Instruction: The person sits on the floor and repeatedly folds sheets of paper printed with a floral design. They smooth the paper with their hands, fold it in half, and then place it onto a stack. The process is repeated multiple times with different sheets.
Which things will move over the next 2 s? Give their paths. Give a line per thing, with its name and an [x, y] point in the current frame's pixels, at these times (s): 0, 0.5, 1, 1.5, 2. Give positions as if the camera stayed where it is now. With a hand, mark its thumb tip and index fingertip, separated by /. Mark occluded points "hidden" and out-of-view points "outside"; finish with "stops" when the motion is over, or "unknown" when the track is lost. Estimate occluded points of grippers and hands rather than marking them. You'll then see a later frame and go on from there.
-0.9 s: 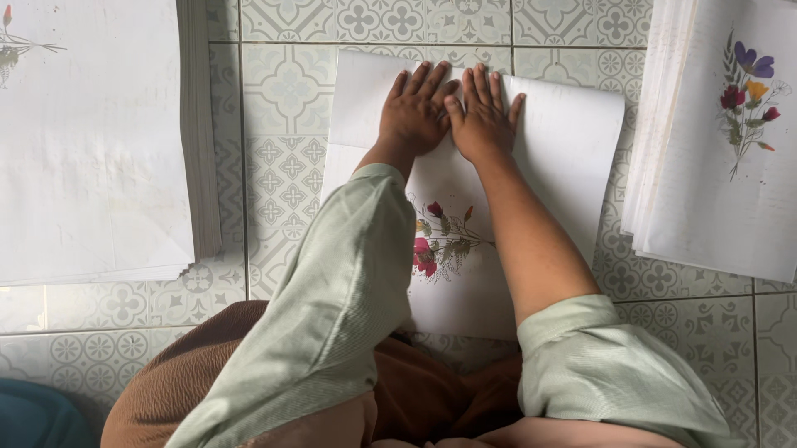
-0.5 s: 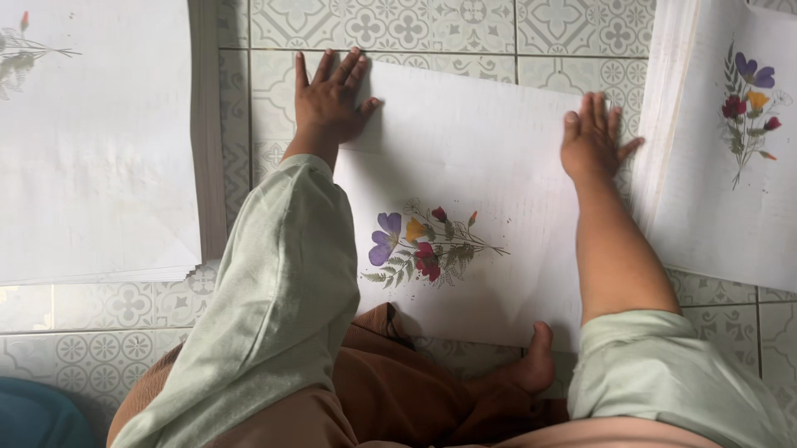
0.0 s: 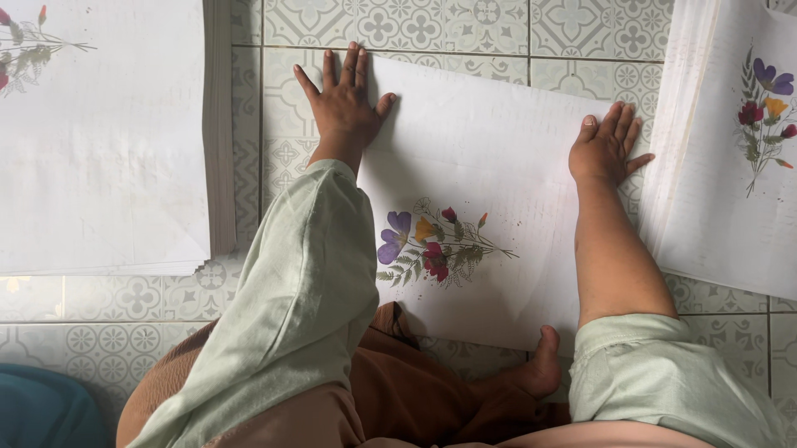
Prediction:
white paper sheet with floral print: [473, 203] [475, 207] [480, 210] [476, 180] [482, 186]
left hand: [394, 93]/[362, 51] [369, 154]/[348, 140] [365, 210]/[345, 220] [346, 203]/[322, 196] [322, 197]/[325, 200]
right hand: [593, 119]/[621, 106] [591, 207]/[607, 198] [582, 308]/[609, 301] [584, 254]/[598, 250] [604, 257]/[603, 255]

